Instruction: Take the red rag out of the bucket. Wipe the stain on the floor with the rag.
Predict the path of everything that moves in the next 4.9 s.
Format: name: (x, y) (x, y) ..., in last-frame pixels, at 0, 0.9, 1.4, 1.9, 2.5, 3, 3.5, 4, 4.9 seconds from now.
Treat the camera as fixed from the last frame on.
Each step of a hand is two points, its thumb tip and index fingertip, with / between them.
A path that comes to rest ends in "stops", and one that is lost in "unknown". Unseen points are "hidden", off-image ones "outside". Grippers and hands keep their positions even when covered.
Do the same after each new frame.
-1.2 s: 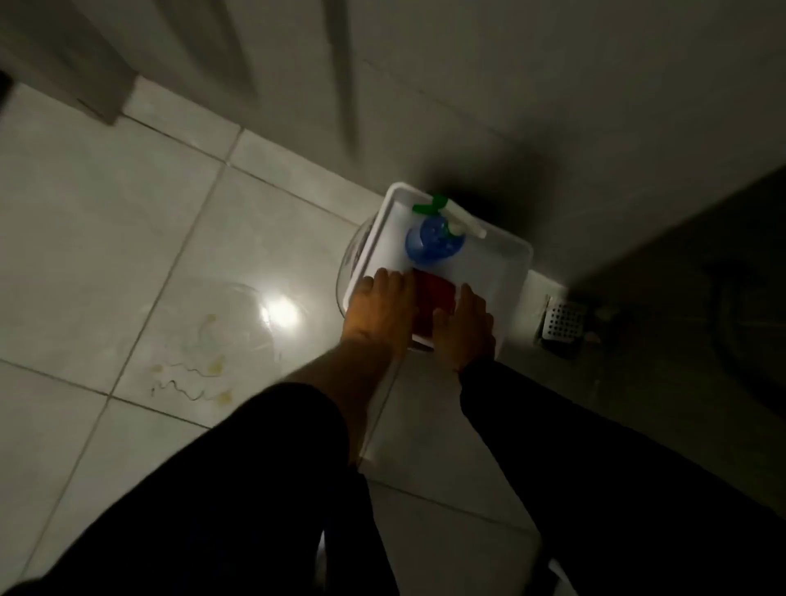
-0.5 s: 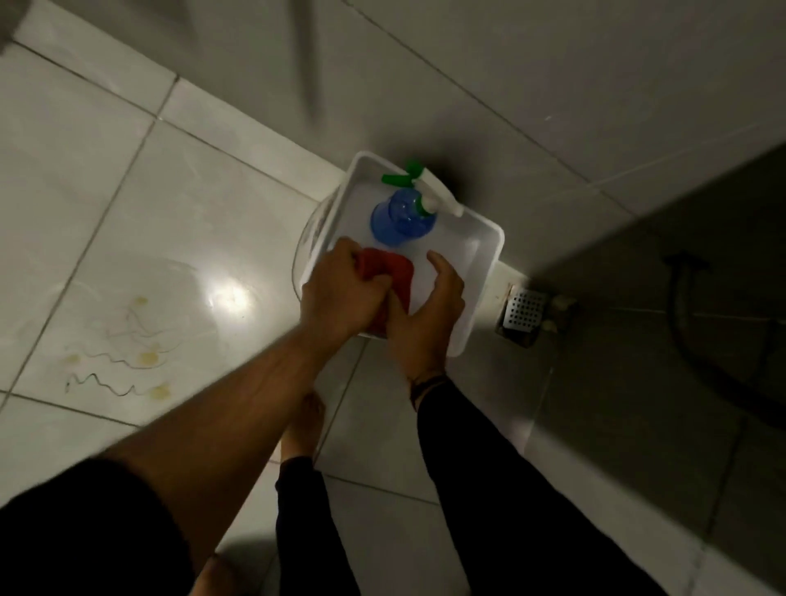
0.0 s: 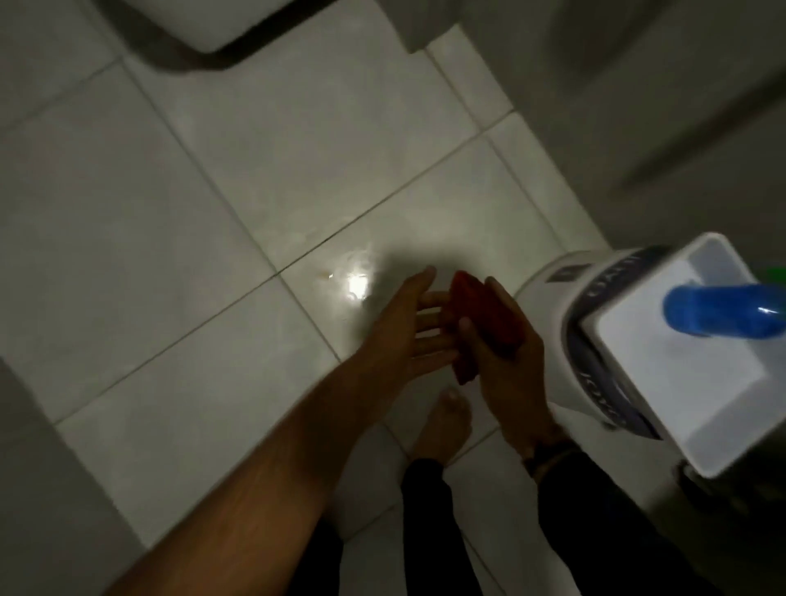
red rag: (481, 322) (296, 282) (307, 322) (375, 355) (401, 273) (352, 232) (350, 366) (353, 233) (310, 290)
left hand: (434, 272)/(457, 299) (274, 334)/(242, 315) (273, 336)/(243, 316) stops
right hand: (457, 328)/(480, 285) (297, 309)/(288, 274) (303, 341)/(288, 308) (366, 357)/(373, 329) (386, 272)/(405, 247) (345, 240)/(359, 213) (341, 385)/(323, 350) (347, 245)/(351, 213) (310, 306)/(302, 276)

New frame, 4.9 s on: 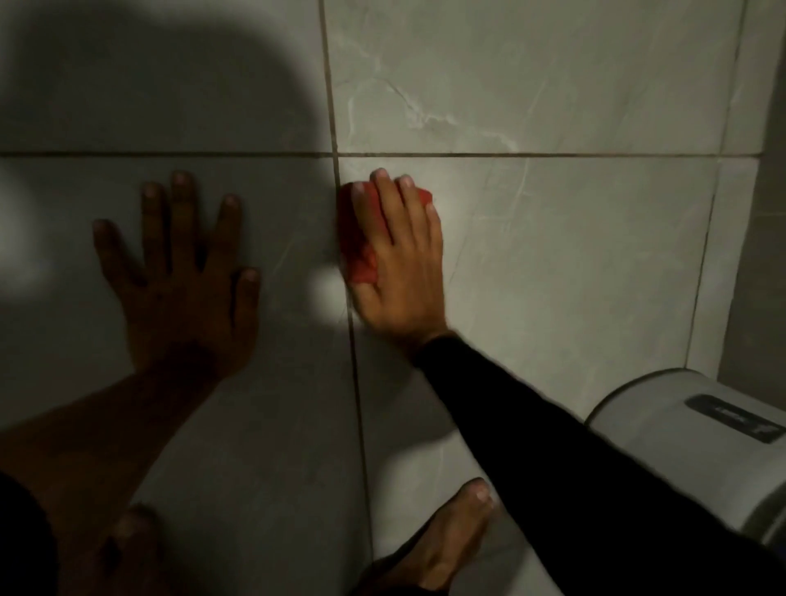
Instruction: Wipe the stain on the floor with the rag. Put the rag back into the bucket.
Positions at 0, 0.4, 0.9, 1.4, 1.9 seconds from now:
red rag: (382, 230) (440, 297) (377, 342) outside outside
left hand: (242, 271)/(216, 198) (242, 272)/(216, 200) (248, 272)/(221, 199) (760, 586)/outside outside
right hand: (359, 256)/(377, 192) (397, 297)/(434, 247) (341, 360)/(365, 298) outside outside

